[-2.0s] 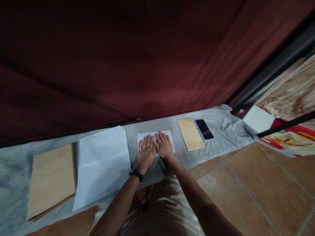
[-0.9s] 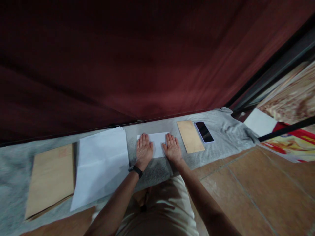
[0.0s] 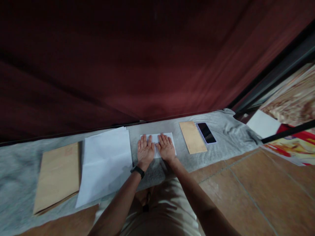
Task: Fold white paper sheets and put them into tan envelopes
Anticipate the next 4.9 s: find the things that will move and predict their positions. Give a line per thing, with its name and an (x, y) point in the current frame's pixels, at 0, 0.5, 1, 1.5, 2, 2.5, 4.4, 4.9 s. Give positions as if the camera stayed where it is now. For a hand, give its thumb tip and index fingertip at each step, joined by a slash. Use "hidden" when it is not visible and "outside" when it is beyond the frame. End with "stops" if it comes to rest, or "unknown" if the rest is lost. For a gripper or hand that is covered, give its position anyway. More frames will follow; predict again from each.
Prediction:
left hand: (152, 145)/(150, 137) (153, 145)/(151, 137) (156, 145)/(153, 137) (152, 147)/(148, 138) (152, 147)/(148, 138) (152, 147)/(148, 138) (154, 158)/(152, 148) (154, 161)/(150, 148)
right hand: (157, 145)/(159, 136) (165, 145)/(168, 136) (165, 145)/(168, 136) (158, 146)/(159, 138) (162, 146)/(165, 138) (171, 145)/(174, 138) (167, 154)/(163, 151) (162, 146)/(161, 138)

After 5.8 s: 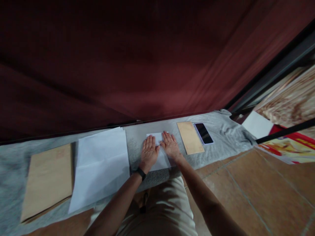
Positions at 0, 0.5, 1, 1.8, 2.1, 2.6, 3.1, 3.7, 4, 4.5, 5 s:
left hand: (158, 147)/(154, 138) (155, 148)/(151, 139) (154, 149)/(149, 140) (161, 167)/(159, 155) (157, 171)/(153, 157) (156, 171)/(154, 159) (158, 166)/(156, 155) (162, 148)/(159, 139) (155, 146)/(151, 137) (169, 145)/(168, 137) (157, 143)/(153, 135)
right hand: (161, 143)/(162, 134) (159, 154)/(160, 144) (165, 161)/(168, 150) (166, 162)/(170, 151) (168, 162)/(171, 151) (168, 163)/(169, 152) (165, 166)/(167, 155) stops

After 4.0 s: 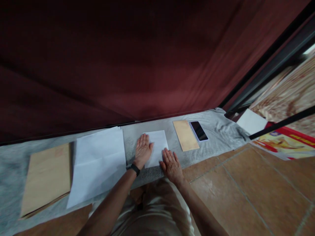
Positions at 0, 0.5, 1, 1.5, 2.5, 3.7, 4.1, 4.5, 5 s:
left hand: (152, 144)/(148, 136) (165, 143)/(164, 135) (154, 141)/(150, 133) (151, 153)/(150, 144) (148, 169)/(151, 161) (135, 162)/(133, 152) (133, 166)/(141, 157) (127, 170)/(136, 160) (126, 169)/(135, 162)
right hand: (162, 163)/(163, 152) (162, 163)/(163, 152) (162, 163)/(163, 151) (162, 163)/(163, 152) (166, 164)/(166, 154) (171, 161)/(166, 160) (170, 162)/(166, 161) stops

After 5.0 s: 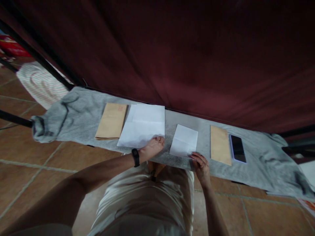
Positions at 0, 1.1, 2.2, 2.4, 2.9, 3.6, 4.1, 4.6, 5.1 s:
left hand: (157, 143)/(164, 142) (153, 146)/(159, 141) (156, 151)/(162, 146) (160, 152)/(170, 146) (170, 161)/(178, 149) (167, 148)/(176, 146) (169, 148)/(176, 148) (175, 141)/(173, 144) (176, 137)/(175, 139)
right hand: (194, 160)/(190, 157) (193, 161)/(190, 158) (193, 162)/(191, 158) (193, 162)/(190, 158) (194, 162)/(190, 155) (194, 159)/(191, 152) (193, 155)/(190, 151) (195, 149)/(193, 152) (197, 144)/(194, 147)

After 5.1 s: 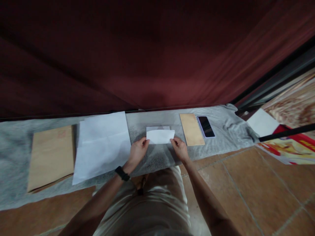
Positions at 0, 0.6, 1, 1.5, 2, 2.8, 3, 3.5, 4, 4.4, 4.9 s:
folded white paper sheet: (159, 136) (160, 135) (161, 143) (160, 136) stops
left hand: (148, 141)/(148, 143) (148, 140)/(150, 141) (145, 158)/(155, 153) (150, 141)/(150, 144) (150, 138)/(148, 138) (161, 144)/(162, 136) (161, 144)/(162, 135) (161, 142)/(160, 134) (161, 138)/(158, 129) (158, 140)/(157, 130) (157, 138)/(153, 129)
right hand: (171, 140)/(170, 143) (171, 139)/(170, 140) (174, 155)/(167, 151) (172, 141)/(171, 143) (172, 138)/(172, 141) (171, 135)/(172, 137) (171, 134)/(173, 135) (170, 132)/(173, 134) (171, 131)/(173, 131) (155, 134)/(154, 128) (162, 136)/(164, 127)

